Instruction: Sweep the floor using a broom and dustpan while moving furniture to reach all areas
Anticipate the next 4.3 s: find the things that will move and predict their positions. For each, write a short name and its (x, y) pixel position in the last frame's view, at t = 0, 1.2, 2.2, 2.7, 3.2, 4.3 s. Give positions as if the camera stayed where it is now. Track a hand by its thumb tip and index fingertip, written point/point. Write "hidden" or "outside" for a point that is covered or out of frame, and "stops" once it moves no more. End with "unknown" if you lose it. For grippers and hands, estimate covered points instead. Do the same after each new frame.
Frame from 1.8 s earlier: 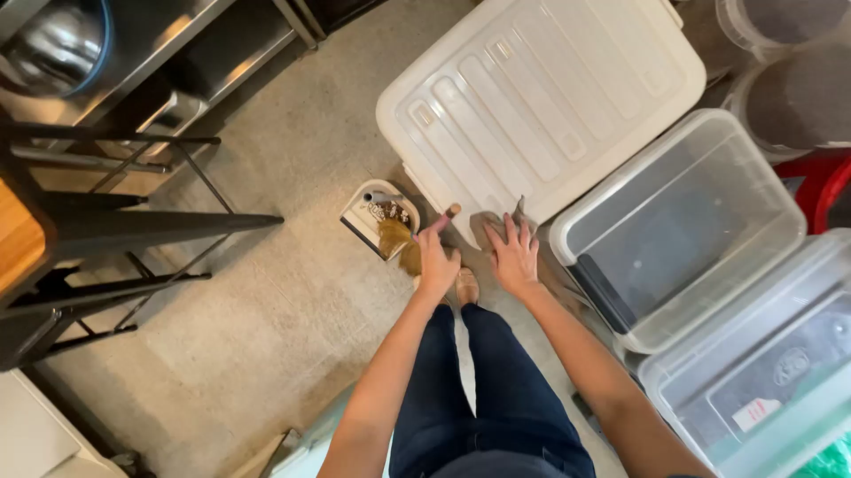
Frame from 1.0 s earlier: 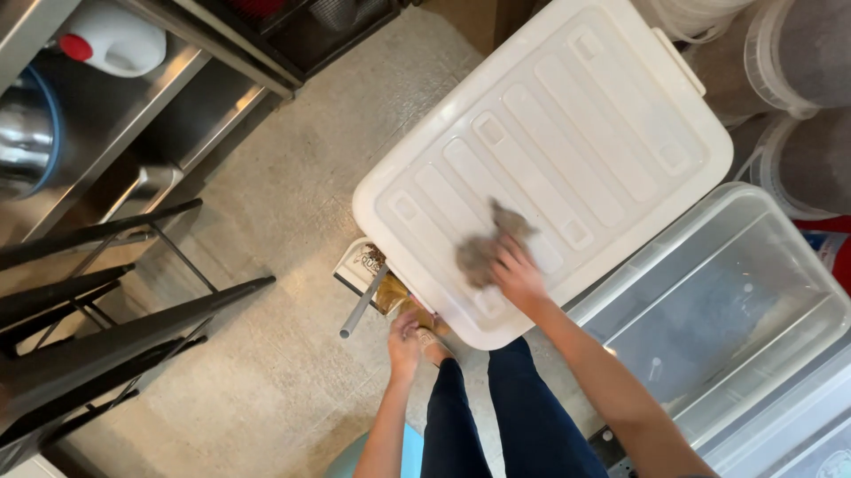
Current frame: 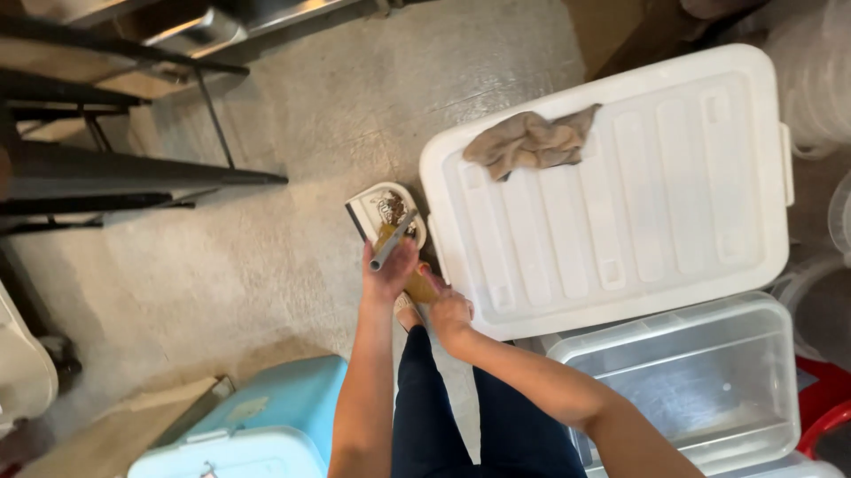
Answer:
straw broom with pink handle: (424, 278) (390, 293) (603, 25) (454, 50) (493, 44) (316, 174)
white long-handled dustpan: (386, 218) (293, 211) hidden hidden (349, 189) (288, 238)
left hand: (368, 237)/(400, 238) (277, 313)/(277, 313) unknown
right hand: (436, 309)/(445, 299) (418, 402)/(428, 409) (548, 30)/(549, 38) (386, 87)/(396, 94) (423, 86)/(434, 83) (345, 245)/(354, 245)

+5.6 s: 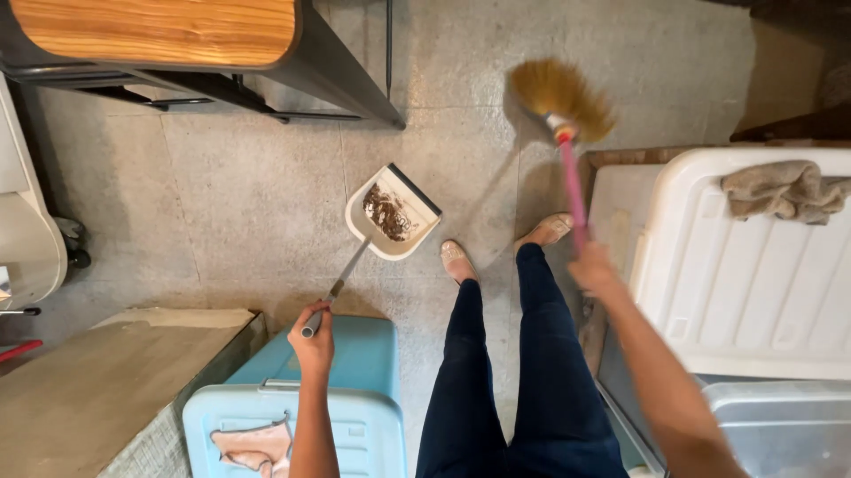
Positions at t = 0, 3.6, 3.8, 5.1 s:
straw broom with pink handle: (568, 149) outside outside (502, 112)
white long-handled dustpan: (391, 215) hidden hidden (410, 190)
right hand: (573, 266)/(588, 248) (493, 11)/(495, 3) (530, 32)/(534, 30) (556, 231)/(558, 228)

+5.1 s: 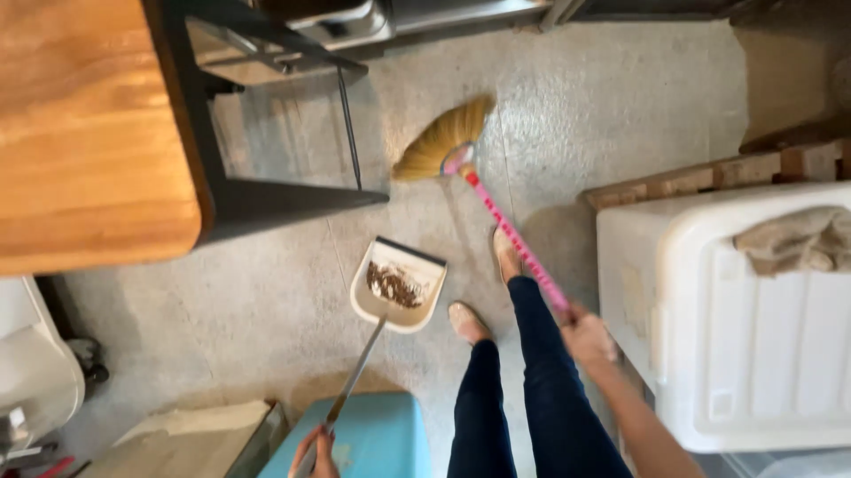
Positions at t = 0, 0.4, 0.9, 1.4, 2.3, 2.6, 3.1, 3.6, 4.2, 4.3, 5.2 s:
straw broom with pink handle: (480, 190) (600, 118) (451, 328) (433, 158) (431, 342) (322, 287) (438, 381) (422, 390) (351, 342) (329, 382) (145, 307)
white long-handled dustpan: (396, 287) (409, 284) (401, 298) (412, 289) (414, 310) (387, 339) (381, 358) (370, 365) (351, 362) (352, 367) (281, 371)
left hand: (321, 427)/(322, 425) (355, 438)/(358, 431) (355, 431)/(356, 422) (370, 451)/(373, 447) (375, 471)/(375, 462) outside outside outside outside outside outside
right hand: (562, 313)/(565, 305) (657, 257)/(669, 217) (527, 428)/(517, 383) (554, 233)/(535, 201) (562, 419)/(531, 378) (421, 319)/(395, 295) (562, 474)/(556, 424) (473, 431)/(482, 425) (419, 382)/(417, 360) (406, 399)/(396, 370) (214, 332)/(207, 314)

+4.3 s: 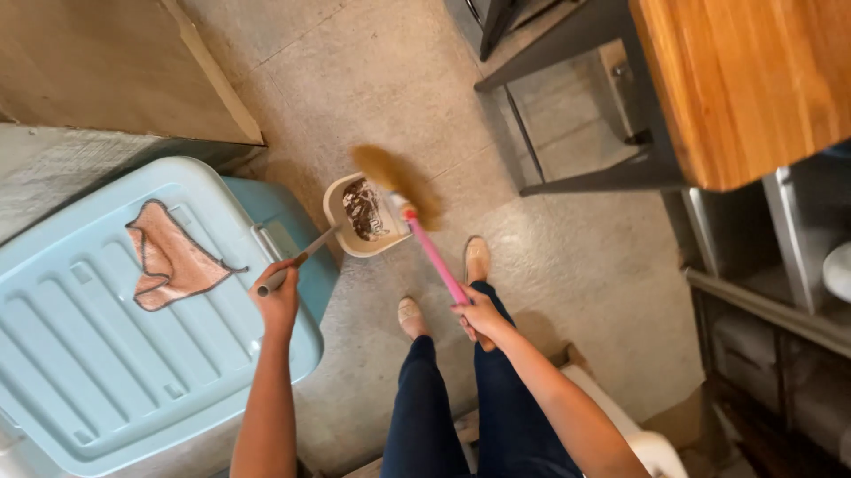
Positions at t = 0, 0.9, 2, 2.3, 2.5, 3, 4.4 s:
straw broom with pink handle: (416, 227) (443, 23) (371, 128) (390, 143) (412, 146) (458, 169) (591, 153)
white long-handled dustpan: (363, 215) (334, 150) (323, 151) stops
tall stool with wooden seat: (711, 93) (711, 93) (711, 93) (727, 85) (723, 68) (762, 235) (821, 257)
left hand: (291, 272)/(296, 263) (225, 179)/(227, 173) (403, 177)/(410, 192) (421, 202)/(416, 200) (432, 219)/(423, 212) (470, 245)/(462, 239) (509, 190)/(504, 169)
right hand: (452, 306)/(459, 283) (449, 110)/(455, 93) (408, 226)/(412, 211) (754, 198)/(720, 190) (814, 129)/(770, 138) (810, 319)/(773, 319) (592, 290)/(607, 280)

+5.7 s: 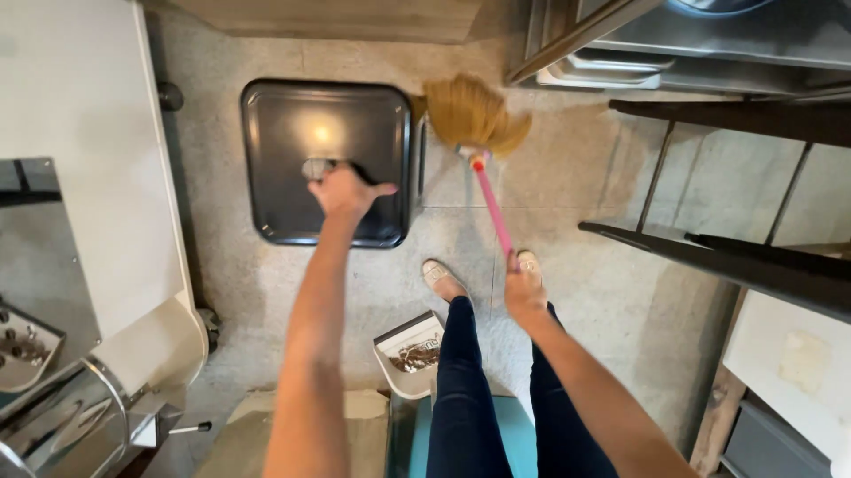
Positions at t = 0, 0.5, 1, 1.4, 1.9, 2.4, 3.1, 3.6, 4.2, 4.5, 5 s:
straw broom with pink handle: (483, 177) (412, 284) (427, 359) (412, 335) (372, 266) (336, 220) (156, 129) (69, 82) outside outside outside
short black metal stool: (327, 162) (246, 181) (418, 163) (530, 168) (556, 179) (560, 161) stops
left hand: (396, 190)/(350, 177) (343, 205)/(286, 198) (498, 206)/(448, 185) (597, 199)/(564, 183) (603, 188)/(589, 181) (348, 316)/(338, 305) (309, 341)/(315, 337) (188, 298)/(196, 299) (105, 138)/(110, 158) (79, 130)/(84, 150) (128, 150)/(126, 166)
right hand: (516, 281)/(513, 247) (467, 367)/(455, 338) (531, 436)/(516, 402) (573, 447)/(570, 436) (580, 219)/(570, 192) (411, 287)/(405, 264) (219, 185)/(228, 174) (164, 196)/(174, 166) outside outside outside

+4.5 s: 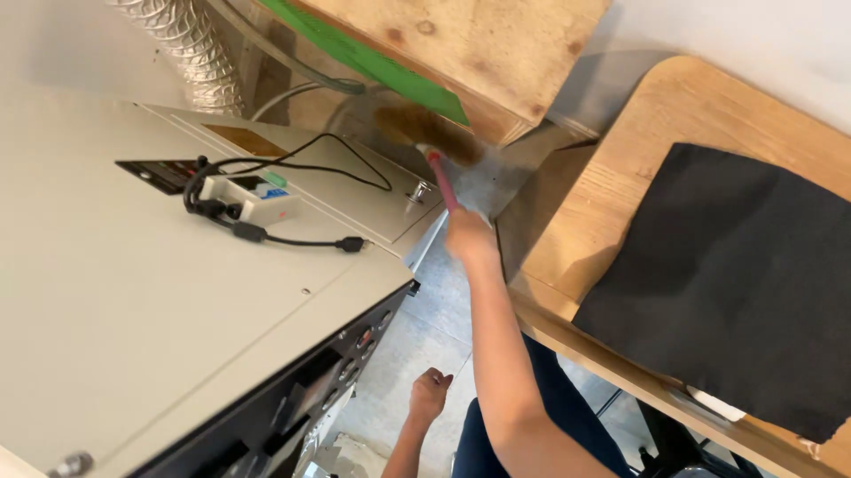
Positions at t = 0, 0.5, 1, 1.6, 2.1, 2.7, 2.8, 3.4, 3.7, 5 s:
straw broom with pink handle: (437, 166) (331, 102) (419, 128) (468, 204) (447, 318) (468, 282) (461, 308) (466, 398) (467, 379) (426, 329)
left hand: (450, 374)/(443, 381) (455, 375)/(448, 383) (447, 371)/(443, 381) (444, 403)/(440, 412) (421, 457)/(418, 464) (438, 476)/outside outside outside outside (508, 457)/(512, 458)
right hand: (460, 228)/(454, 223) (377, 138)/(380, 138) (450, 172)/(444, 151) (479, 252)/(479, 240) (454, 402)/(467, 366) (465, 372)/(477, 354) (471, 398)/(481, 387) outside (580, 475)/(579, 466) (491, 394)/(494, 391)

